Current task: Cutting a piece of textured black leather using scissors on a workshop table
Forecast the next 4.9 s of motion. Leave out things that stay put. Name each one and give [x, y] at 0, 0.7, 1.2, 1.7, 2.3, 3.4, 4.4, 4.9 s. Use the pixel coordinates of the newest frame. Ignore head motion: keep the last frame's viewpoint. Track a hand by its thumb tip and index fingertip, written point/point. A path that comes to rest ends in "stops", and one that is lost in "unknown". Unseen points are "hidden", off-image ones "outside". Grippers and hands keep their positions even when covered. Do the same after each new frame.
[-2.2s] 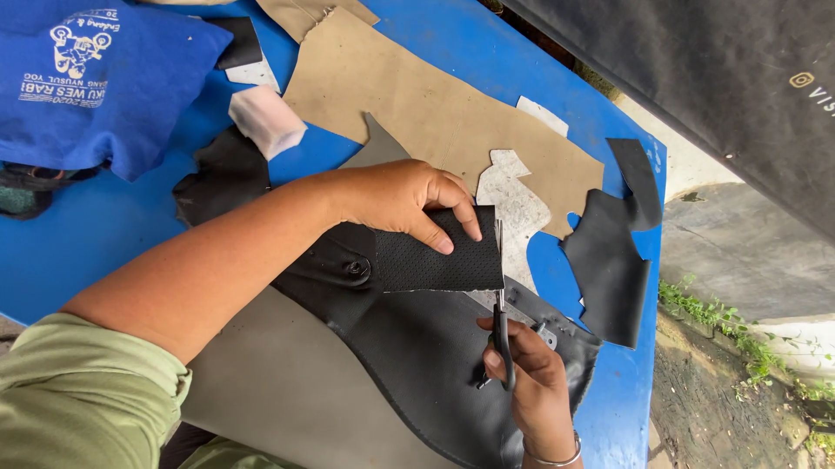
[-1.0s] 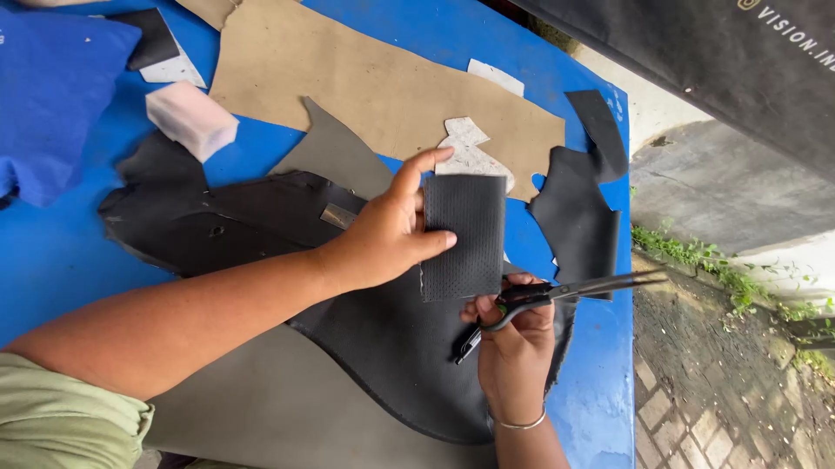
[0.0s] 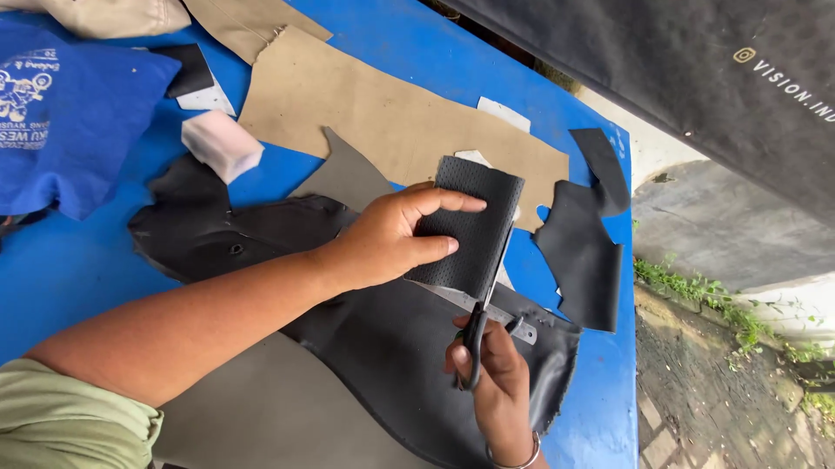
black perforated leather rectangle: [467, 227] [464, 251] [447, 247] [468, 315] [474, 294] [463, 294] [433, 230] [437, 244]
black-handled scissors: [483, 306] [491, 301] [515, 291] [550, 304] [549, 304] [540, 304] [473, 299] [477, 299]
left hand: [452, 243]/[484, 206] [451, 264]/[481, 233] [451, 255]/[462, 230] [454, 309]/[445, 264] [462, 313]/[468, 260] [451, 303]/[459, 264] [415, 244]/[429, 211] [416, 255]/[433, 223]
right hand: [457, 350]/[455, 328] [470, 338]/[464, 325] [494, 323]/[481, 306] [497, 315]/[518, 302] [498, 314]/[514, 304] [485, 318]/[504, 306] [463, 335]/[451, 315] [462, 336]/[456, 320]

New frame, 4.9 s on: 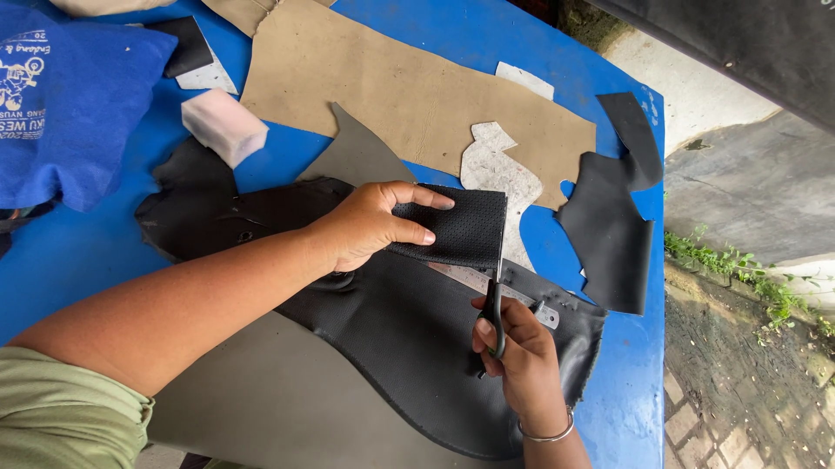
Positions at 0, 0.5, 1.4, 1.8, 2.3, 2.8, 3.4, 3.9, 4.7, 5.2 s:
black perforated leather rectangle: [454, 227] [459, 240] [502, 276] [445, 221] [449, 226] [456, 245] [419, 263] [407, 263] [414, 312] [481, 283]
black-handled scissors: [497, 284] [502, 280] [583, 299] [500, 283] [479, 290] [488, 292] [496, 290] [478, 298] [512, 285] [585, 294]
left hand: [432, 239]/[449, 205] [432, 251]/[452, 218] [446, 325]/[495, 267] [449, 241]/[453, 211] [451, 249]/[461, 208] [454, 268]/[469, 231] [419, 268]/[438, 261] [416, 265]/[443, 245] [422, 314]/[451, 302] [446, 255]/[471, 217]
right hand: [481, 323]/[475, 305] [484, 319]/[479, 304] [519, 306]/[548, 289] [479, 320]/[476, 293] [460, 330]/[455, 313] [465, 329]/[459, 315] [495, 333]/[474, 309] [475, 346]/[465, 326] [478, 334]/[486, 289] [525, 305]/[550, 285]

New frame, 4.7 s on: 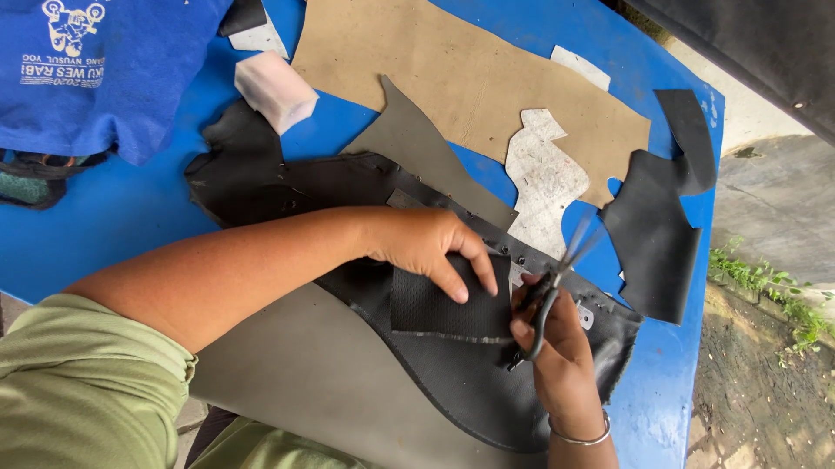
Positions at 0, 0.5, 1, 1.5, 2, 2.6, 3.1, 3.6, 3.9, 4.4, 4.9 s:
black perforated leather rectangle: [450, 297] [523, 275] [522, 256] [489, 184] [497, 220] [497, 291] [545, 283] [519, 225] [506, 192] [506, 208] [513, 236]
black-handled scissors: [555, 280] [630, 297] [621, 297] [519, 285] [523, 284] [597, 287] [643, 301] [566, 279] [542, 279] [543, 280] [561, 279]
left hand: [461, 300]/[491, 291] [496, 242]/[522, 206] [513, 289]/[532, 251] [486, 206]/[501, 169] [492, 240]/[514, 209] [481, 304]/[514, 290] [497, 295]/[533, 286] [497, 240]/[514, 225] [484, 208]/[505, 179] [481, 222]/[507, 197] [481, 247]/[510, 230]
right hand: [515, 326]/[525, 281] [564, 302]/[592, 284] [557, 304]/[583, 285] [506, 328]/[491, 300] [503, 324]/[495, 302] [555, 308]/[559, 291] [582, 299]/[602, 289] [521, 311]/[531, 284] [520, 320]/[511, 296] [522, 320]/[514, 298] [536, 317]/[528, 304]

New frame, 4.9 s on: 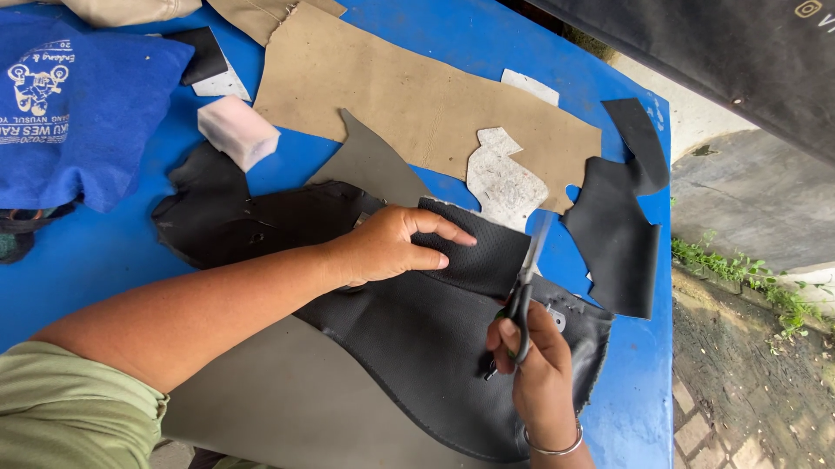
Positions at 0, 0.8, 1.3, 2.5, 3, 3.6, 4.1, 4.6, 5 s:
black perforated leather rectangle: [474, 248] [467, 313] [454, 217] [461, 246] [460, 253] [476, 298] [485, 292] [452, 268] [439, 203]
black-handled scissors: [524, 284] [540, 284] [512, 280] [494, 291] [508, 286] [585, 295] [579, 294] [524, 281] [492, 289]
left hand: [444, 261]/[471, 242] [450, 297]/[475, 283] [451, 231]/[463, 194] [457, 259]/[471, 226] [458, 266]/[473, 214] [468, 298]/[490, 228] [474, 256]/[449, 227] [429, 264]/[458, 228] [411, 210]/[424, 165]
right hand: [505, 323]/[497, 311] [499, 321]/[512, 295] [491, 320]/[496, 287] [478, 327]/[468, 317] [492, 323]/[487, 324] [516, 318]/[548, 285] [525, 314]/[539, 289] [481, 313]/[501, 285] [482, 327]/[472, 296]

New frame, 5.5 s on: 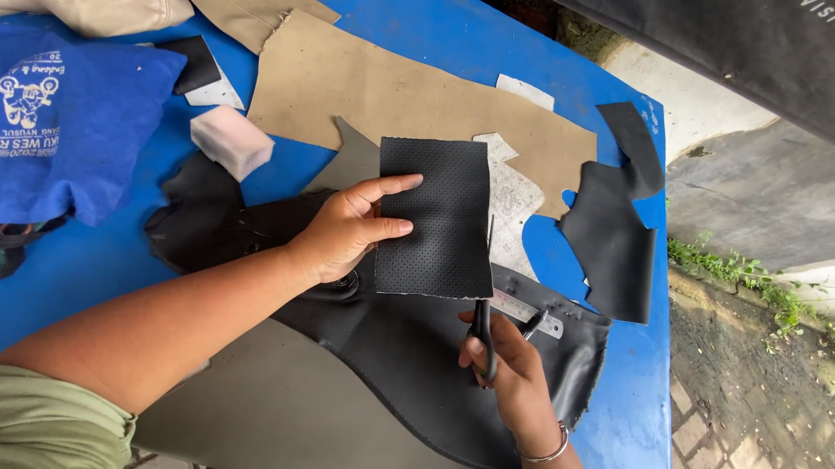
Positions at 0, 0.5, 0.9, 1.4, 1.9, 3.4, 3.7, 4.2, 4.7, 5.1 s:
black perforated leather rectangle: [434, 218] [427, 249] [428, 215] [444, 258] [445, 281] [388, 301] [390, 301] [391, 314] [391, 325] [393, 327]
black-handled scissors: [485, 302] [492, 295] [488, 298] [497, 309] [504, 298] [482, 324] stops
left hand: [409, 229]/[419, 179] [410, 246]/[426, 213] [412, 233]/[423, 185] [429, 267]/[444, 216] [430, 285]/[454, 238] [401, 277]/[425, 261] [401, 276]/[427, 258] [405, 292]/[430, 275] [408, 305]/[434, 289] [408, 308]/[436, 292]
right hand: [470, 341]/[461, 319] [480, 327]/[465, 312] [475, 335]/[464, 312] [475, 345]/[468, 345] [486, 335]/[482, 346] [481, 372]/[467, 348] [478, 368]/[466, 349] [479, 370]/[470, 365] [468, 368]/[473, 377] [470, 369]/[475, 375]

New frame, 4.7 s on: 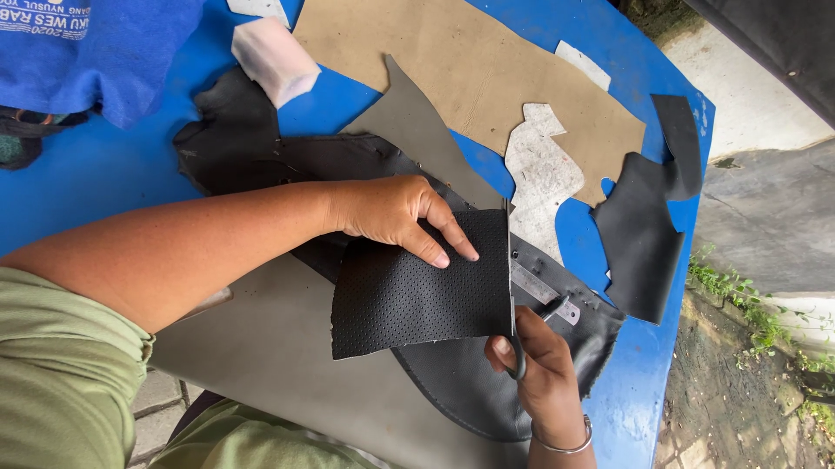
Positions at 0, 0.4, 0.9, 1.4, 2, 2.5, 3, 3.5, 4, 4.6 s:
black perforated leather rectangle: [423, 284] [424, 287] [407, 322] [533, 263] [470, 176] [471, 201] [474, 227] [475, 237] [476, 246] [478, 253]
black-handled scissors: [511, 297] [511, 297] [551, 296] [602, 297] [527, 281] [521, 280] [525, 281] [525, 279] [528, 276] [537, 277]
left hand: [443, 267]/[472, 255] [442, 270]/[472, 259] [436, 315]/[467, 310] [459, 255]/[515, 232] [460, 181]/[469, 148] [467, 214]/[478, 173] [468, 236]/[482, 196] [469, 243]/[482, 201] [468, 256]/[484, 213] [466, 266]/[481, 232]
right hand: [496, 339]/[496, 349] [496, 341]/[496, 346] [487, 337]/[511, 286] [546, 299]/[568, 294] [519, 328]/[492, 289] [505, 322]/[492, 304] [496, 319]/[490, 321] [498, 324]/[486, 309] [502, 322]/[492, 305] [508, 313]/[505, 328]

